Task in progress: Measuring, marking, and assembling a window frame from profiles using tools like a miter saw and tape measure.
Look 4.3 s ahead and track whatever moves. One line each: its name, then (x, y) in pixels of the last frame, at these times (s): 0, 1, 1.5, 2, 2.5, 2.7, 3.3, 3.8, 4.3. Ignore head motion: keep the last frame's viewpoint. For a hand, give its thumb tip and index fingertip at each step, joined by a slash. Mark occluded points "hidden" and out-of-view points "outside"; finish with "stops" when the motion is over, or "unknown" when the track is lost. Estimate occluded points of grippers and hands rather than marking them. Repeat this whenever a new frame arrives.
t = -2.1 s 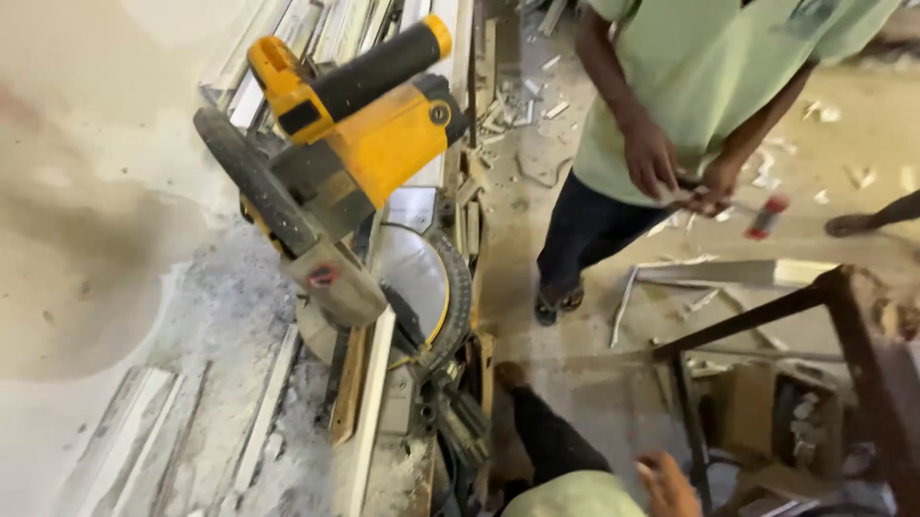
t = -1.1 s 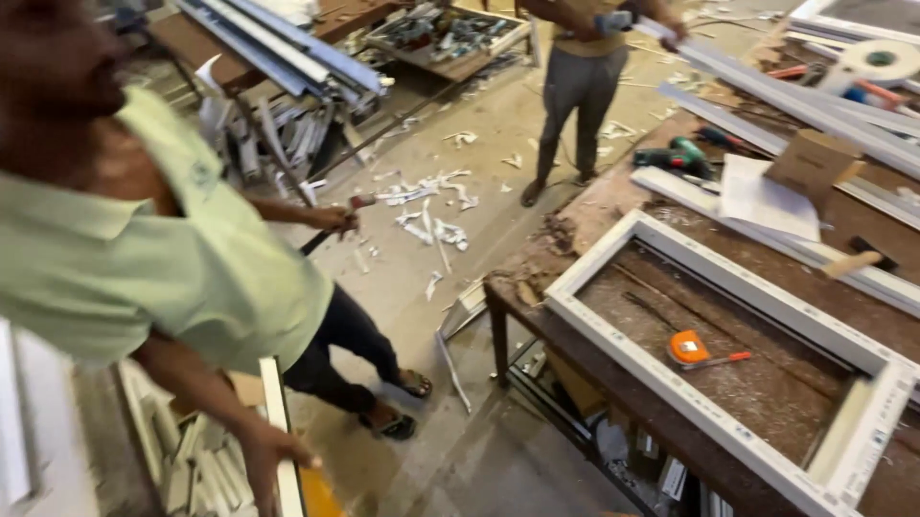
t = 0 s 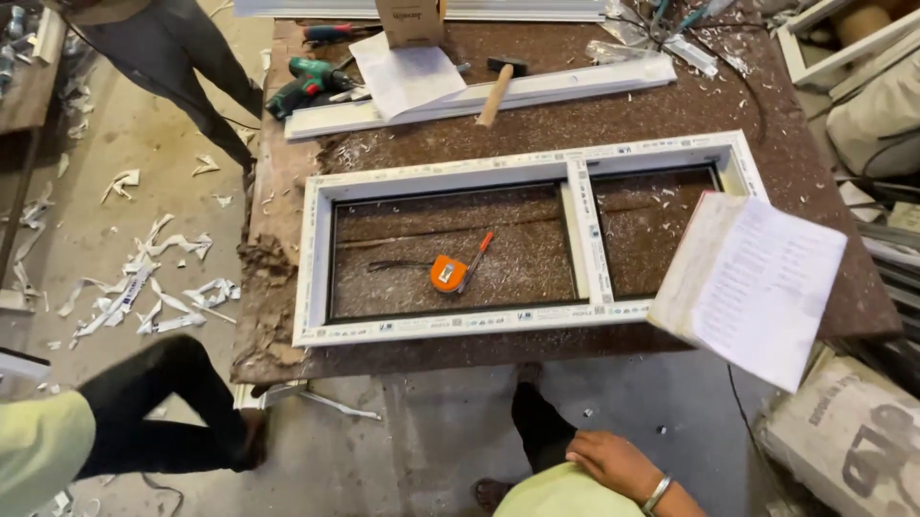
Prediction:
orange tape measure: (448, 274) (508, 278) (589, 329) (643, 347) (704, 357) (730, 351) (653, 311) (648, 312) (709, 275)
left hand: (221, 493)/(216, 479) (516, 288)/(500, 263) (576, 328)/(571, 316) (549, 326)/(549, 324) (487, 323)/(492, 319) (462, 327)/(466, 323) (387, 313)/(388, 307) (336, 327)/(334, 323) (409, 279)/(411, 275)
right hand: (571, 459)/(577, 455) (574, 338)/(572, 299) (584, 324)/(582, 299) (631, 331)/(624, 319) (679, 344)/(691, 337) (701, 338)/(718, 334) (639, 299)/(648, 292) (627, 303)/(639, 296) (683, 271)/(704, 262)

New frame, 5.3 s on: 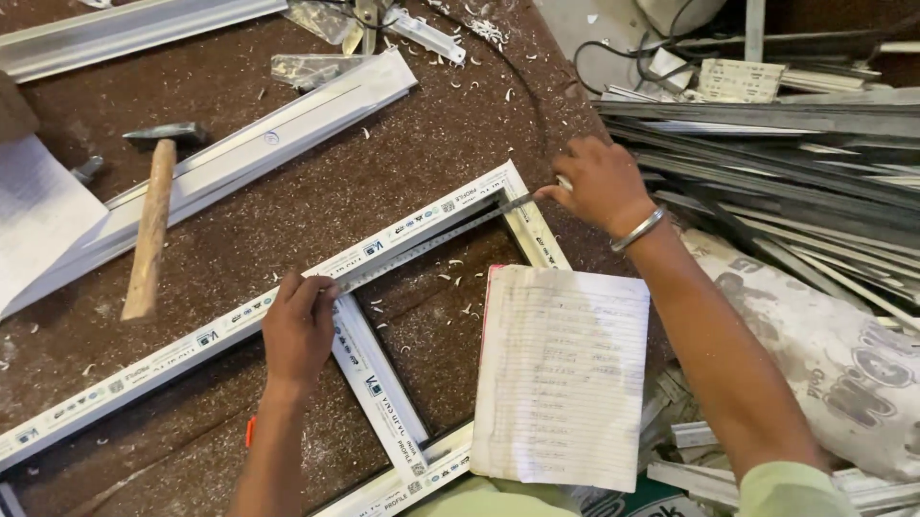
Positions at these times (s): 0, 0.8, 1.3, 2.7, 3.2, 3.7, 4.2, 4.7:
orange tape measure: (565, 184) (561, 182) (556, 183) (547, 178) (663, 197) (745, 326) (751, 346) (721, 384)
open lined notebook: (561, 376) (561, 376) (561, 376) (561, 376) (561, 376) (554, 361) (409, 313) (405, 313)
left hand: (334, 288)/(330, 283) (337, 285)/(333, 282) (336, 283)/(333, 280) (329, 281)/(329, 275) (386, 340)/(366, 316) (504, 373)/(496, 355) (376, 337)/(371, 319) (364, 337)/(359, 312)
right hand: (540, 197)/(561, 174) (533, 194)/(553, 171) (531, 193)/(544, 175) (518, 186)/(528, 180) (621, 203)/(635, 199) (716, 320)/(723, 320) (715, 338)/(725, 332) (690, 383)/(693, 372)

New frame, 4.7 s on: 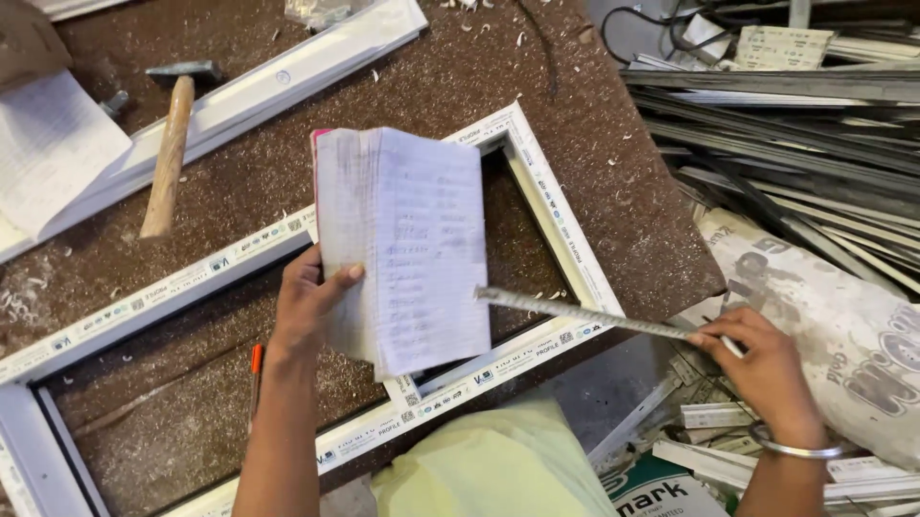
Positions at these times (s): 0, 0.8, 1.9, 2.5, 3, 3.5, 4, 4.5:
orange tape measure: (730, 345) (671, 312) (631, 258) (635, 267) stops
open lined notebook: (402, 247) (360, 187) (360, 175) stops
left hand: (361, 270)/(359, 248) (308, 202)/(294, 188) (419, 372)/(417, 366) (429, 371)/(423, 365) (425, 369)/(420, 360) stops
right hand: (698, 343)/(701, 332) (640, 311)/(651, 304) (605, 273)/(618, 256) (612, 278)/(620, 267) stops

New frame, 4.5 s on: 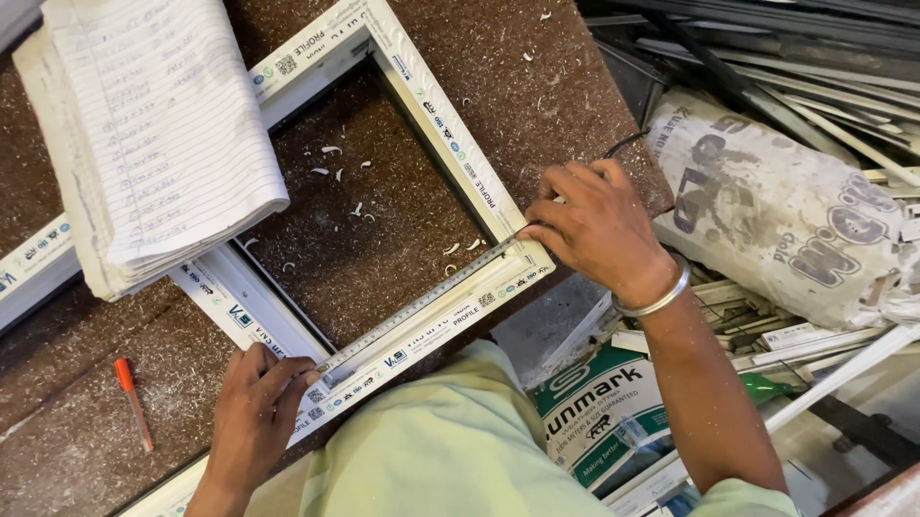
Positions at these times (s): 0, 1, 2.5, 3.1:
orange tape measure: (549, 220) (563, 259) (299, 407) (340, 372)
left hand: (314, 376)/(311, 364) (279, 402)/(270, 397) outside outside
right hand: (521, 238)/(535, 221) (539, 261)/(554, 243) (361, 363)/(379, 330) (303, 399)/(326, 373)

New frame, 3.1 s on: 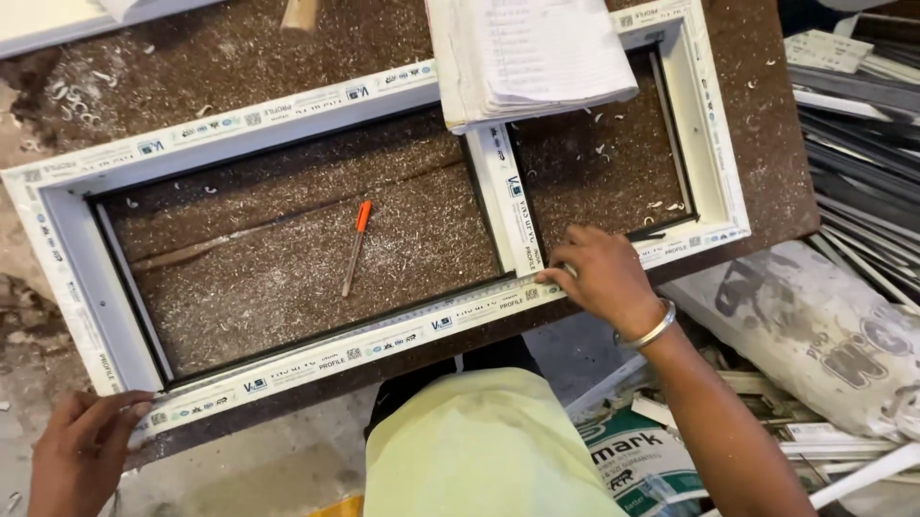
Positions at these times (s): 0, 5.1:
left hand: (138, 414)/(137, 399) (65, 447)/(81, 425)
right hand: (539, 280)/(558, 266) (531, 268)/(537, 255)

